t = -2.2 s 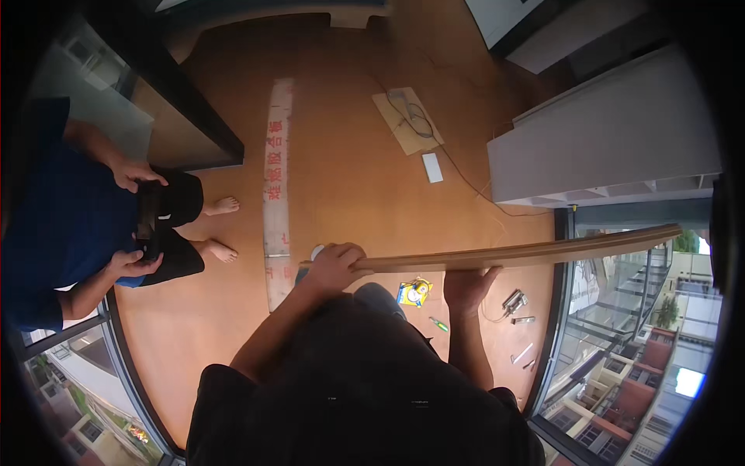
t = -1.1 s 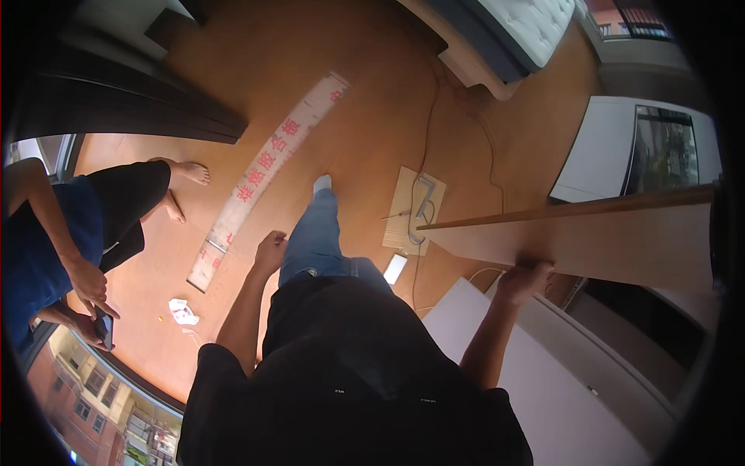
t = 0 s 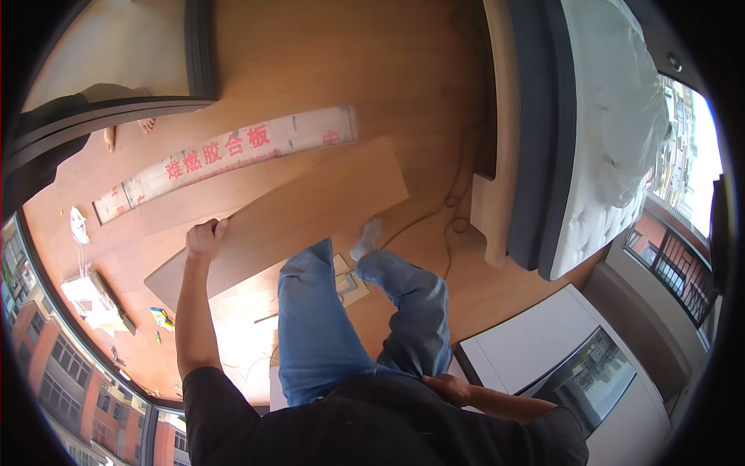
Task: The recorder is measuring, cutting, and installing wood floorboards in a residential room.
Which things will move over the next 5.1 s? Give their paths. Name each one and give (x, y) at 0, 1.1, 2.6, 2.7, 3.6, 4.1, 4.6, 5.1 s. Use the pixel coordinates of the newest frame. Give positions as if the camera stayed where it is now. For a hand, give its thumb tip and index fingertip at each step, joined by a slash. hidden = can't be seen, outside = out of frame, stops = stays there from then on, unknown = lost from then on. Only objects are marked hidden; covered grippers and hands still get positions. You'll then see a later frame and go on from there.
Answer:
brown wood floorboard: (289, 219) (270, 148) (258, 152) (258, 152) (270, 149) (274, 147) (270, 150) (250, 160)
left hand: (225, 220)/(217, 231) (256, 131)/(250, 133) (224, 174)/(231, 173) (224, 174)/(231, 174) (217, 181)/(219, 180) (217, 178)/(223, 184) (219, 179)/(227, 190) (228, 173)/(232, 186)
right hand: (423, 372)/(419, 383) (376, 135)/(378, 134) (372, 135)/(374, 132) (372, 136)/(375, 133) (356, 142)/(362, 139) (347, 151)/(347, 161) (344, 150)/(341, 158) (355, 145)/(355, 154)

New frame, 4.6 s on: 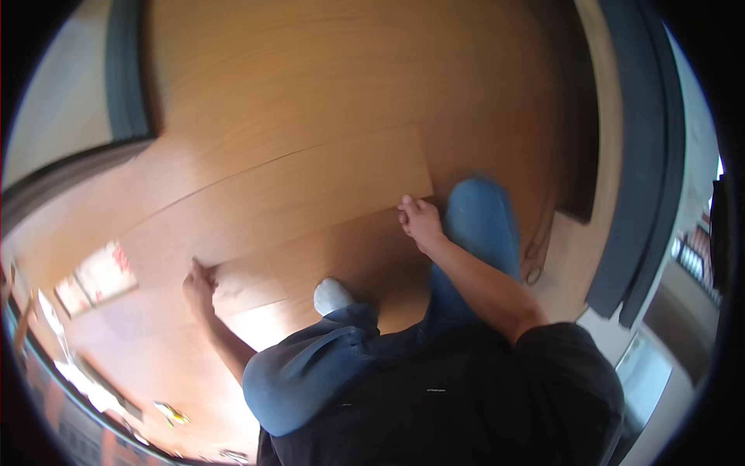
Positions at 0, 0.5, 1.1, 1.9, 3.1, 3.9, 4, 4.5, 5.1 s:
brown wood floorboard: (274, 207) (233, 228) (221, 228) (218, 247) (248, 363) (111, 411) stops
left hand: (192, 258)/(210, 272) (205, 247)/(217, 267) (198, 224)/(206, 233) (255, 240)/(254, 224) (235, 379)/(249, 370) (342, 460)/(340, 448) (344, 457)/(344, 447) outside outside
right hand: (405, 196)/(398, 209) (421, 184)/(418, 198) (426, 175)/(433, 186) (453, 151)/(445, 142) (367, 257)/(373, 245) (353, 274)/(355, 262) (325, 320)/(330, 305) outside unknown

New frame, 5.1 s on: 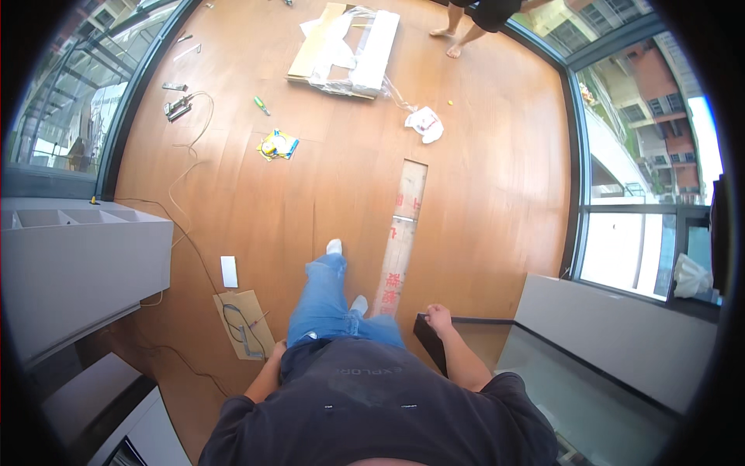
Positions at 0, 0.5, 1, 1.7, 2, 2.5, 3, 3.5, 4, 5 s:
brown wood floorboard: hidden hidden (328, 65) (332, 69) (333, 68) (328, 63) (327, 50) (327, 44) (321, 43) (314, 35)
brown wood floorboard: hidden hidden (344, 70) (344, 70) (344, 70) (344, 70) (345, 63) (350, 57) (342, 53) (347, 39)
white foam wrapping sheet: (339, 44) (339, 44) (339, 44) (334, 37) (336, 34) (338, 24) (333, 13) stops
left hand: (298, 349)/(293, 343) (263, 159)/(263, 158) (325, 78)/(324, 79) (336, 81)/(322, 80) (336, 77)/(325, 79) (328, 62)/(321, 70) (307, 57)/(303, 67) (308, 55)/(303, 66) (295, 55)/(286, 67) (282, 45)/(268, 57)
right hand: (429, 305)/(426, 309) (406, 181)/(412, 185) (396, 123)/(401, 125) (370, 112)/(377, 114) (371, 110)/(377, 113) (338, 62)/(340, 59) (349, 67)/(362, 71) (345, 81)/(351, 93) (336, 69)/(333, 76) (330, 52)/(323, 62)

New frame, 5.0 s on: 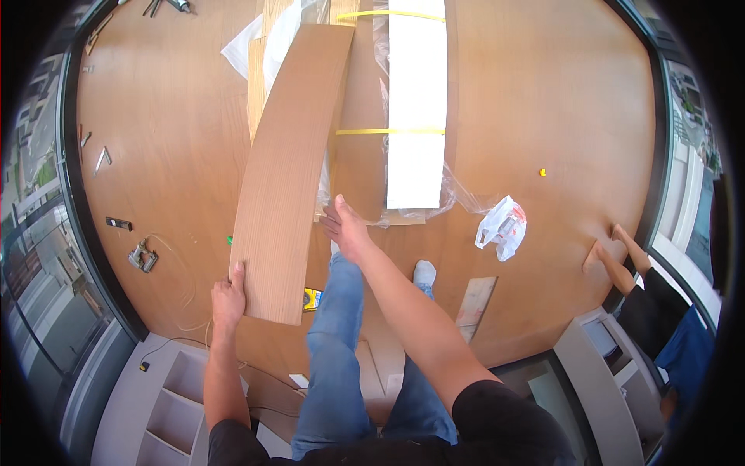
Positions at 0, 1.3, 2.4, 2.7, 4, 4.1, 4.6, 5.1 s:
brown wood floorboard: (283, 169) outside outside outside (437, 390) (436, 390) (438, 387) (437, 382)
left hand: (239, 264)/(233, 285) outside outside outside (435, 376)/(435, 372) (435, 378)/(435, 373) (437, 381)/(434, 376) (436, 382)/(426, 380)
right hand: (339, 196)/(330, 204) outside outside outside (424, 406)/(423, 402) (422, 405)/(421, 402) (421, 405)/(419, 401) (421, 401)/(415, 396)

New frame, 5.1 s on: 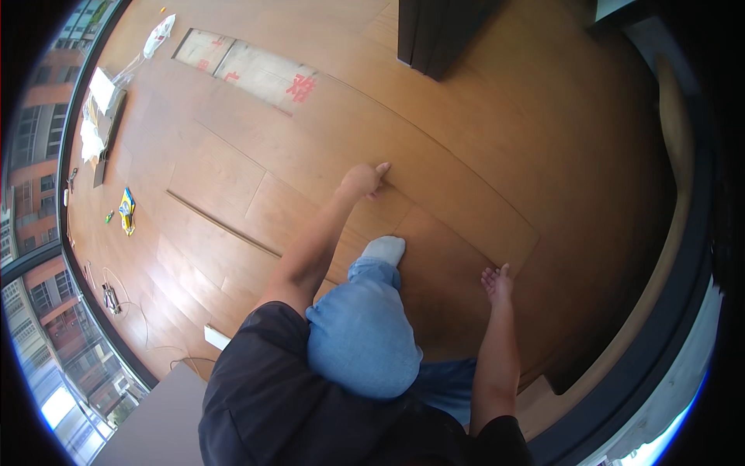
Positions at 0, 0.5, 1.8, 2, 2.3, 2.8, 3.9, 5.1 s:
brown wood floorboard: (413, 169) (418, 169) (431, 182) (417, 179) (423, 178) (423, 174) (429, 182) (426, 184)
left hand: (389, 164)/(379, 188) (320, 116)/(312, 116) (304, 102)/(289, 106) (294, 104)/(281, 101) (304, 104)/(293, 102) (295, 100)/(292, 100) stops
right hand: (506, 263)/(494, 270) (518, 277)/(524, 287) (513, 264)/(519, 269) (505, 256)/(510, 260) (514, 262)/(521, 266) (515, 259)/(521, 264) (475, 247)/(475, 250) (481, 253)/(475, 254)

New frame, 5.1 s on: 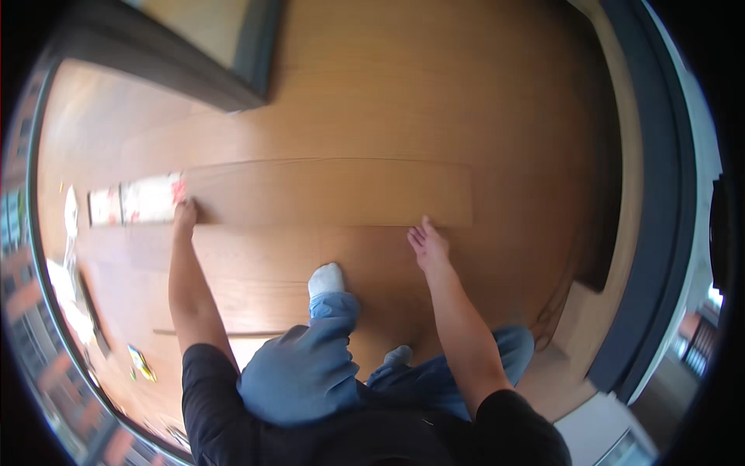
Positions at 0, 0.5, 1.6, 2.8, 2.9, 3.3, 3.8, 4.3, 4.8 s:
brown wood floorboard: (328, 192) (308, 199) (232, 314) (235, 353) stops
left hand: (188, 200)/(186, 201) (237, 232)/(233, 233) (205, 344)/(215, 329) (299, 418)/(295, 412) (301, 443)/(297, 435) outside outside outside outside
right hand: (423, 218)/(420, 221) (436, 202)/(427, 201) (294, 302)/(292, 289) (500, 408)/(508, 397) (513, 442)/(521, 427) outside outside outside outside

